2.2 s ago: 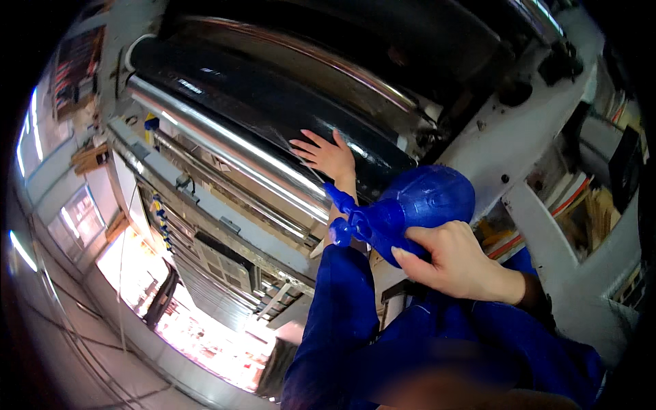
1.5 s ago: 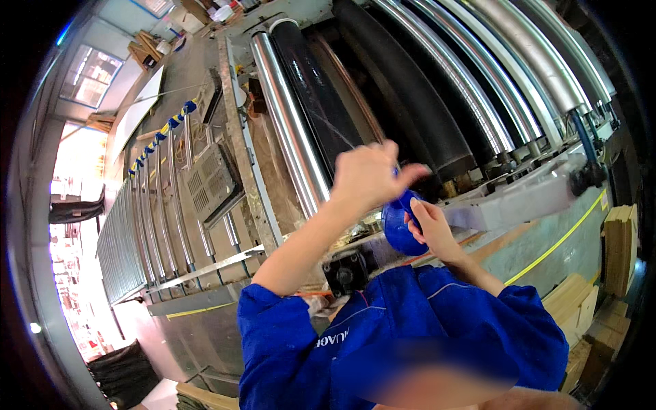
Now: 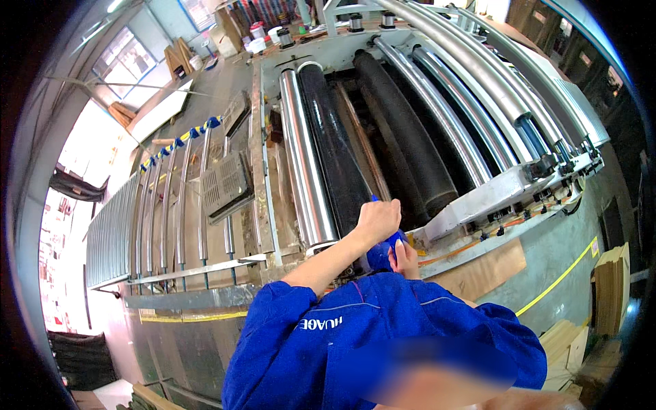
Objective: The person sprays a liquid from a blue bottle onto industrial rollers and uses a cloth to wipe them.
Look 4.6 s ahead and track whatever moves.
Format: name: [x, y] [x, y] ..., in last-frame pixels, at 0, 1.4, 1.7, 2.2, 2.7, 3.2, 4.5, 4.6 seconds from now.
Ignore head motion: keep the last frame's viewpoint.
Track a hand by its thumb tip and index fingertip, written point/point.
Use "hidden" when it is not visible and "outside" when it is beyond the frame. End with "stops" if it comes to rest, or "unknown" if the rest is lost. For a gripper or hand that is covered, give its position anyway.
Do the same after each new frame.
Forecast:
blue pump spray bottle: [382, 246] [376, 248] [376, 227] [370, 180] [369, 164] [367, 163] [437, 260] [439, 263]
left hand: [398, 204]/[391, 205] [395, 206]/[377, 197] [295, 228]/[288, 226] [249, 313]/[248, 316] [249, 306]/[247, 310] [250, 304]/[248, 308] [249, 280]/[246, 283] [250, 279]/[246, 282]
right hand: [398, 241]/[391, 253] [389, 237]/[384, 250] [395, 208]/[388, 223] [387, 153]/[380, 170] [384, 137]/[378, 154] [382, 134]/[377, 151] [457, 235]/[453, 257] [458, 238]/[454, 259]

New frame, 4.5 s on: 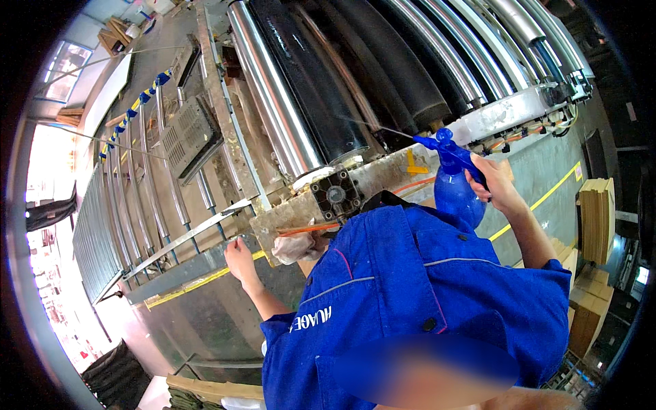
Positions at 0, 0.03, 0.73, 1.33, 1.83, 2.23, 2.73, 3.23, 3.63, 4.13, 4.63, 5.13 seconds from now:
blue pump spray bottle: [455, 182] [458, 186] [466, 198] [474, 197] [471, 192] [465, 190] [447, 182] [429, 175] [414, 162] [389, 130] [363, 98] [333, 59]
right hand: [475, 155]/[472, 179] [476, 158]/[474, 182] [477, 176]/[479, 198] [485, 174]/[486, 196] [479, 167]/[481, 189] [472, 165]/[475, 188] [453, 162]/[460, 185] [436, 157]/[446, 178] [418, 138]/[429, 159] [393, 96]/[402, 121] [362, 62]/[370, 85] [331, 27]/[338, 46]

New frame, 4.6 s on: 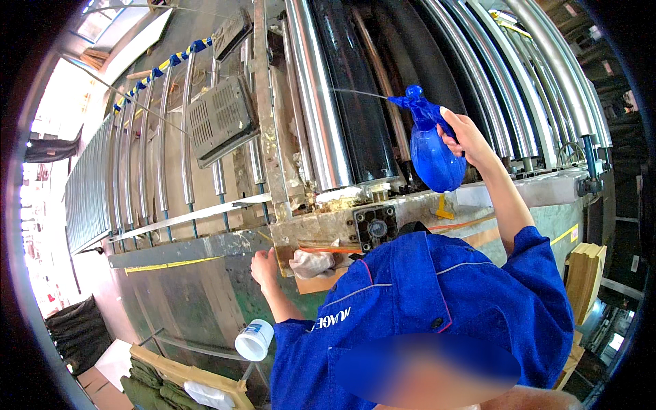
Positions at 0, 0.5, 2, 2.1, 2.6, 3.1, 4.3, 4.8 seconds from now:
blue pump spray bottle: [433, 145] [412, 93] [355, 9] [356, 12] [355, 14] [370, 46] [388, 31] [378, 11]
left hand: [272, 251]/[264, 254] [271, 252]/[263, 256] [268, 271]/[266, 278] [267, 271]/[265, 277] [269, 272]/[267, 279] [268, 267]/[266, 273] [265, 265]/[263, 271] [260, 266]/[259, 272]
right hand: [443, 110]/[443, 134] [419, 60]/[420, 81] outside outside outside [364, 11]/[368, 28] outside/[388, 13] outside

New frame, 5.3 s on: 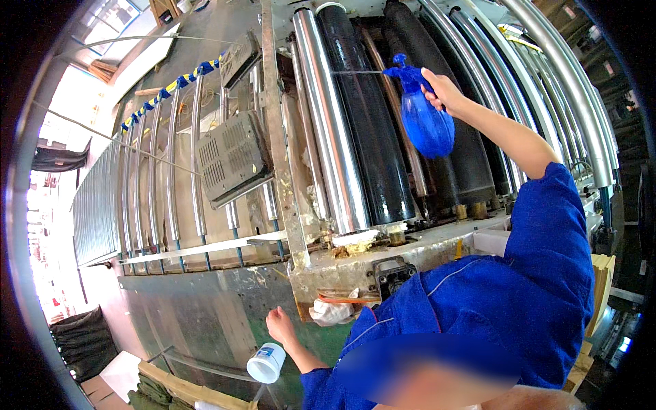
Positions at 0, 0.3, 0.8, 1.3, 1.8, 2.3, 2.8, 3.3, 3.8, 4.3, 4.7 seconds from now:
blue pump spray bottle: [422, 111] [435, 152] [448, 196] [451, 204] [441, 206] [429, 204] [425, 174] [417, 123] [405, 78] [404, 48] [398, 35]
left hand: [280, 309]/[279, 314] [280, 306]/[278, 311] [283, 308]/[280, 312] [285, 306]/[283, 310] [286, 307]/[283, 311] [286, 306]/[285, 311] [292, 307]/[290, 311] [293, 307]/[291, 312] [292, 312]/[290, 316] stops
right hand: [423, 70]/[425, 91] [434, 118]/[439, 139] [448, 191]/[459, 201] [457, 215]/[466, 212] [446, 220]/[455, 216] [435, 207]/[443, 207] [424, 155]/[434, 168] [414, 91]/[419, 108] [405, 37]/[407, 54] [406, 3]/[406, 21] outside/[400, 10]

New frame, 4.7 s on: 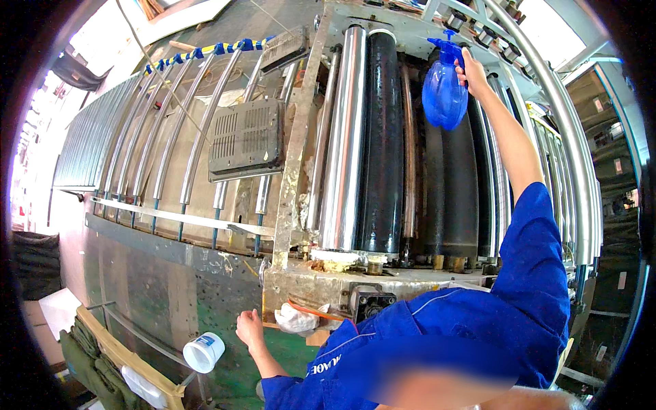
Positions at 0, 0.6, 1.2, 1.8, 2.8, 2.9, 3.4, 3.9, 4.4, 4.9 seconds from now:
blue pump spray bottle: [445, 84] [439, 122] [435, 197] [446, 145] [434, 230] [433, 249] [454, 245] [460, 217] [465, 174] [473, 133]
right hand: [463, 49]/[455, 63] [454, 85]/[449, 102] [444, 159]/[444, 180] [467, 109]/[459, 127] [443, 205]/[446, 223] [440, 229]/[444, 244] [456, 246]/[461, 249] [462, 198]/[463, 209] [476, 143]/[474, 161] [490, 99]/[484, 115]

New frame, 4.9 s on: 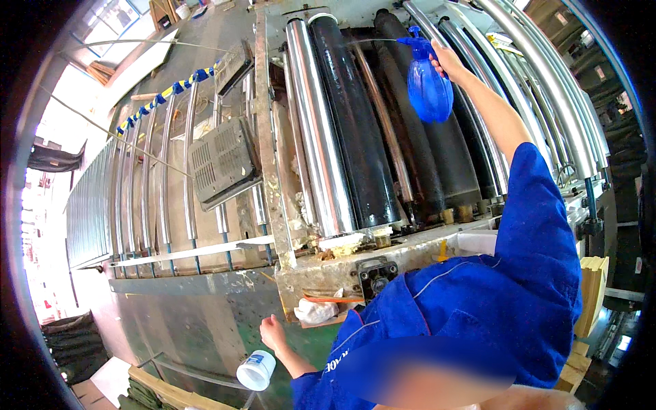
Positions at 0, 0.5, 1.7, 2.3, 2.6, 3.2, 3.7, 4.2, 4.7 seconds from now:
blue pump spray bottle: [427, 80] [437, 92] [473, 290] [470, 279] [466, 280] [446, 252] [340, 266] [344, 275] [336, 282]
left hand: [274, 317]/[272, 321] [271, 311]/[269, 314] [385, 146]/[396, 153] [383, 185]/[390, 168] [372, 168]/[367, 159] [379, 181]/[386, 201] [304, 241]/[325, 243] [319, 259]/[326, 272] [317, 271]/[323, 283]
right hand: [432, 40]/[432, 58] [446, 44]/[443, 66] [484, 285]/[476, 298] [484, 268]/[473, 282] [477, 270]/[469, 284] [459, 242]/[427, 252] [363, 206]/[352, 221] [319, 133]/[312, 140] [313, 149]/[311, 156]

